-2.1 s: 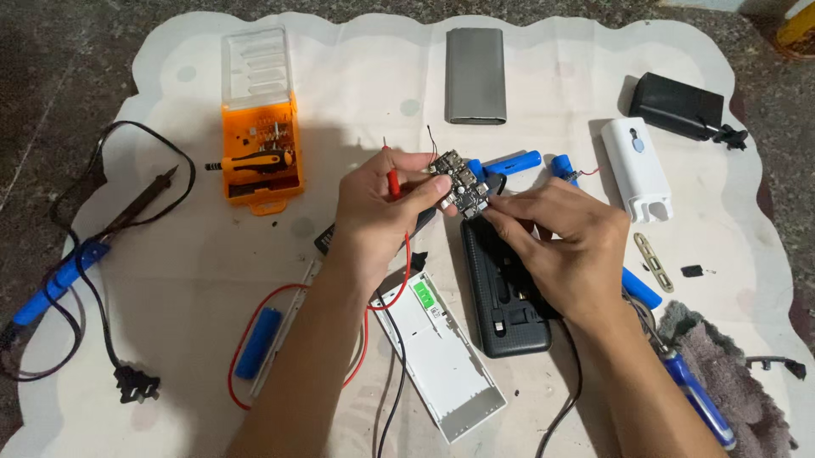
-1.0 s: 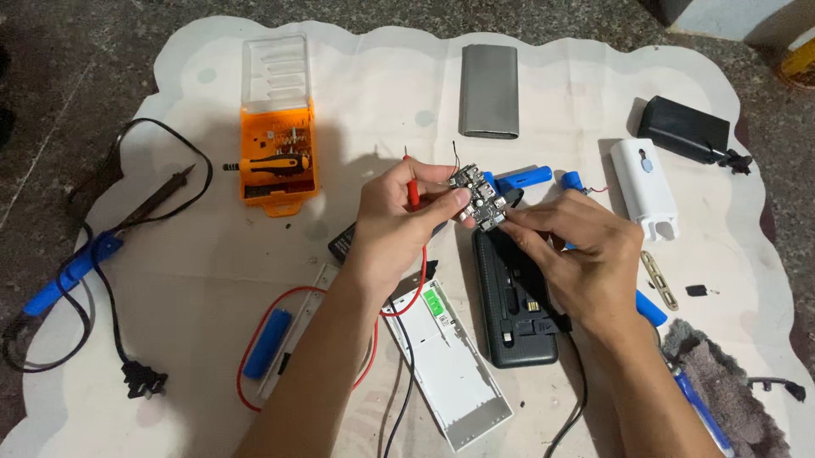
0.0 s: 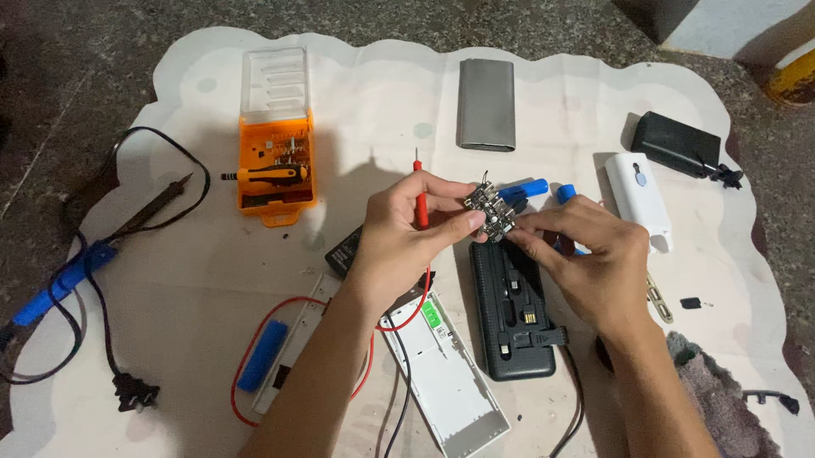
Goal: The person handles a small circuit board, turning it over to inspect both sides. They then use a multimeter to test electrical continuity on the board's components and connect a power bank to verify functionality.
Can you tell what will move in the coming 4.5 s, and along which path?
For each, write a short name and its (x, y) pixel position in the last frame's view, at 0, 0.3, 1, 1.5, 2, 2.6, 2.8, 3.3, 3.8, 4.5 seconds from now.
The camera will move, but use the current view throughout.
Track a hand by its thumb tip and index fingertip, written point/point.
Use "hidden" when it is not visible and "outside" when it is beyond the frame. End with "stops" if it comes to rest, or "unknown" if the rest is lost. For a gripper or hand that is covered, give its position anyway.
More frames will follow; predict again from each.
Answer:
small circuit board: (490, 211) (489, 213) (503, 225) (516, 263) (498, 259) (503, 251) (505, 250) (518, 242) (523, 250) (521, 254)
red multimeter probe: (420, 201) (420, 202) (418, 191) (449, 211) (448, 205) (439, 204) (440, 207) (446, 211) stops
left hand: (477, 216)/(471, 195) (476, 213)/(465, 195) (480, 208)/(472, 201) (505, 241)/(499, 238) (497, 219)/(495, 212) (492, 213)/(491, 209) (491, 212)/(498, 210) (503, 231)/(505, 218) (503, 256)/(513, 223) (503, 267)/(510, 230)
right hand: (517, 236)/(522, 218) (519, 243)/(517, 223) (545, 238)/(544, 228) (524, 234)/(523, 231) (519, 239)/(518, 240) (535, 222)/(528, 230) (535, 217)/(525, 223) (530, 229)/(527, 224) (532, 230)/(526, 229) (529, 234)/(520, 234)

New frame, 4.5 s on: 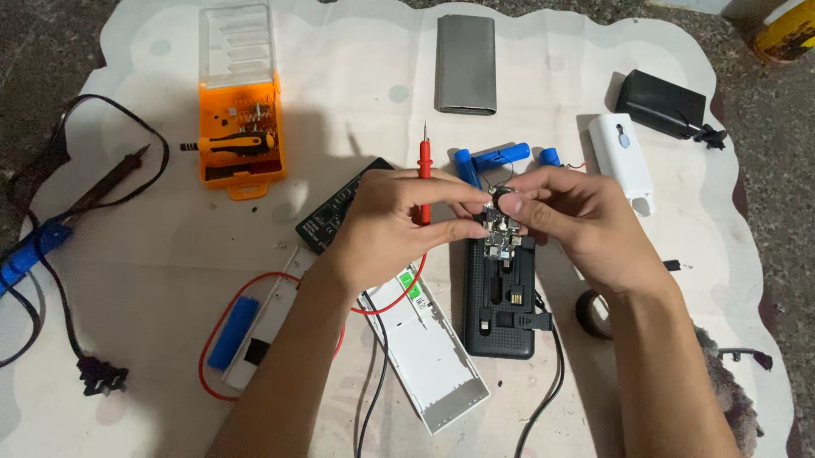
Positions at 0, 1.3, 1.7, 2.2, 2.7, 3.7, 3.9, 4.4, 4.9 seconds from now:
small circuit board: (502, 223) (499, 210) (531, 181) (523, 178) stops
red multimeter probe: (425, 181) (423, 184) (436, 162) (484, 185) (473, 183) (467, 186) (471, 189) stops
left hand: (483, 236)/(490, 197) (478, 207)/(481, 188) (451, 159)/(440, 102) (497, 193)/(501, 174) (486, 193)/(493, 170) (481, 197)/(485, 169) (489, 199)/(491, 173) stops
right hand: (511, 202)/(502, 202) (512, 194)/(510, 190) (546, 161)/(539, 157) (544, 158)/(538, 154) (542, 164)/(540, 152) (534, 174)/(530, 152) (537, 170)/(532, 153) stops

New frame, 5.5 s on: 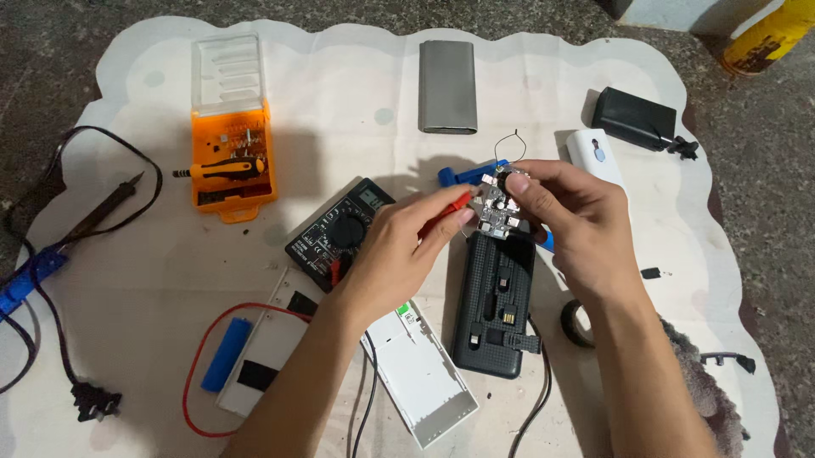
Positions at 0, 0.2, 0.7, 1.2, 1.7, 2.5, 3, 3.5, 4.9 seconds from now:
small circuit board: (498, 202) (494, 209) (500, 219) (491, 224) (508, 203) (505, 197) (500, 199) (498, 198) (494, 206)
red multimeter probe: (451, 209) (449, 207) (436, 215) (428, 216) (476, 208) (474, 210) (473, 207) (472, 207) (464, 228)
left hand: (467, 214)/(471, 185) (464, 218)/(466, 192) (478, 231)/(474, 186) (472, 235)/(452, 223) (474, 223)/(480, 181) (476, 218)/(470, 202) (476, 218)/(470, 203) (477, 218)/(470, 205) (477, 228)/(466, 229)
right hand: (515, 181)/(505, 176) (507, 187)/(499, 183) (508, 198)/(493, 189) (491, 214)/(480, 202) (519, 183)/(512, 174) (513, 184)/(514, 168) (505, 188)/(506, 171) (504, 188)/(507, 169) (506, 192)/(502, 180)

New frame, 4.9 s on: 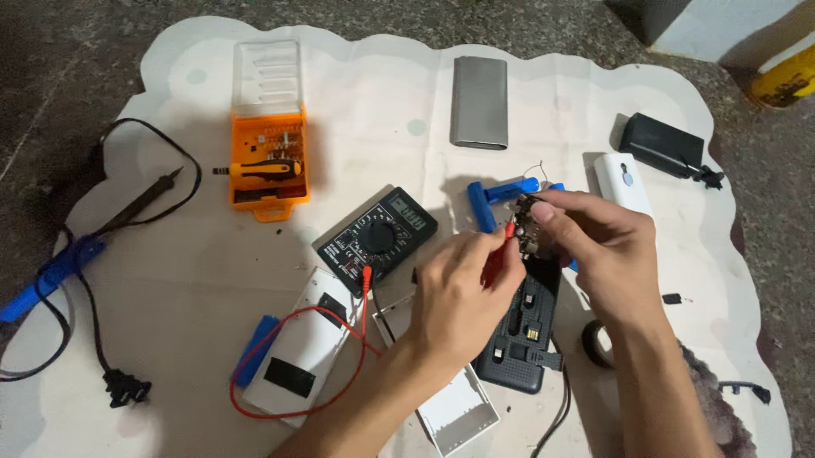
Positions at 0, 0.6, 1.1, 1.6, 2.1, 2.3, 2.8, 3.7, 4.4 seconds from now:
small circuit board: (528, 224) (518, 225) (480, 206) (471, 199) (423, 160) (416, 158) (435, 162) (438, 162) (442, 164)
red multimeter probe: (502, 244) (482, 219) (452, 206) (439, 197) (392, 162) (388, 161) (397, 161) (390, 168) (393, 170)
black power bank with built-in cables: (520, 323) (520, 323) (520, 323) (507, 301) (533, 228) (530, 227) (553, 241) (549, 306) (557, 306)
left hand: (515, 245)/(504, 245) (491, 223)/(480, 213) (478, 207)/(461, 205) (472, 192)/(461, 190) (406, 156)/(414, 168) (399, 159)/(413, 159) (411, 160)/(422, 159) (412, 167)/(419, 163) (413, 170)/(420, 160)
right hand: (543, 211)/(538, 199) (543, 210)/(532, 206) (552, 215)/(553, 209) (467, 302)/(528, 259) (505, 258)/(561, 185) (502, 244)/(557, 180) (511, 256)/(578, 179) (611, 223)/(464, 237) (623, 224)/(465, 240)

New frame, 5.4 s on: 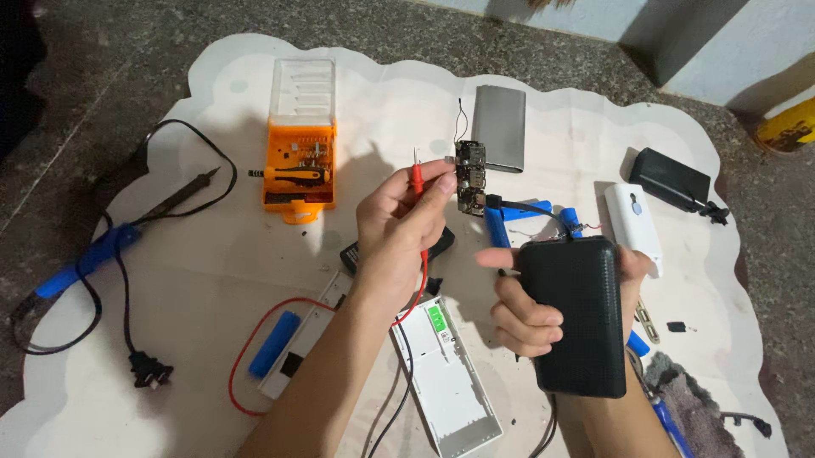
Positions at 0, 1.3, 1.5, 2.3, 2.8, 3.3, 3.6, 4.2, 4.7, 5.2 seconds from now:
small circuit board: (471, 177) (448, 196) (445, 199) (439, 176) (472, 176) stops
red multimeter probe: (418, 183) (425, 191) (426, 195) (410, 187) (435, 203) (437, 201) (436, 200) (436, 204) (435, 204) (429, 204)
black power bank with built-in cables: (573, 316) (515, 346) (510, 351) (512, 323) (546, 317) (542, 317) (537, 319) (543, 325) (546, 327) (555, 330)
left hand: (445, 181)/(451, 169) (442, 195)/(457, 181) (445, 192)/(462, 180) (431, 180)/(440, 159) (486, 214)/(465, 157) (480, 208)/(469, 161) (468, 204)/(460, 161) (470, 204)/(455, 143) (472, 205)/(454, 146) (465, 206)/(458, 161)
right hand: (639, 250)/(483, 256) (525, 318)/(437, 284) (510, 333)/(430, 289) (493, 297)/(471, 225) (577, 256)/(491, 207) (572, 268)/(486, 213) (553, 270)/(478, 216) (583, 270)/(469, 227) (585, 275)/(471, 231) (589, 254)/(460, 242)

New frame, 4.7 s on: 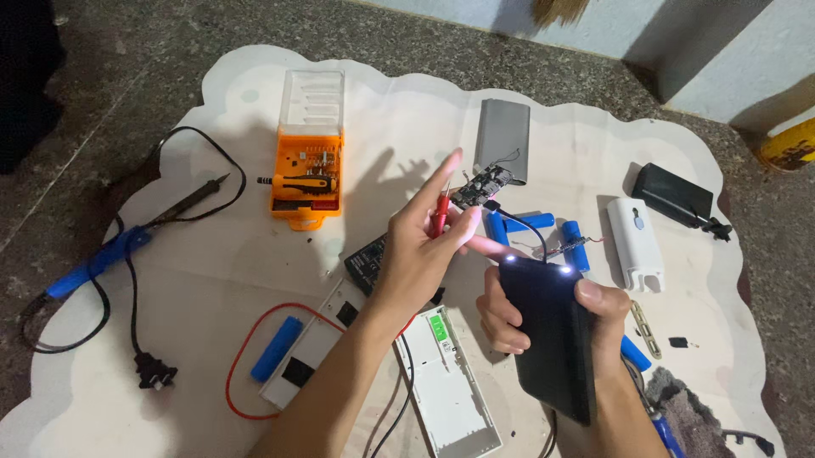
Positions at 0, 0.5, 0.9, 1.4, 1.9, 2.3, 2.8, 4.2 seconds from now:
small circuit board: (481, 186) (476, 186) (468, 188) (465, 177) (438, 169) (435, 169) (499, 210) (491, 217)
red multimeter probe: (441, 214) (435, 214) (432, 217) (421, 211) (389, 192) (383, 195) (446, 221) (441, 220)
black power bank with built-in cables: (549, 337) (558, 341) (580, 339) (560, 344) (527, 349) (530, 349) (543, 354) (632, 131)
left hand: (477, 216)/(460, 157) (470, 216)/(464, 172) (462, 218)/(455, 169) (461, 211)/(453, 162) (433, 180)/(447, 177) (426, 178)/(437, 171) (491, 222)/(494, 207) (475, 225)/(483, 208)
right hand: (588, 287)/(475, 241) (592, 266)/(464, 252) (591, 241)/(457, 266) (561, 257)/(458, 258) (496, 282)/(446, 270) (497, 278)/(449, 286) (528, 264)/(520, 280) (682, 47)/(678, 53)

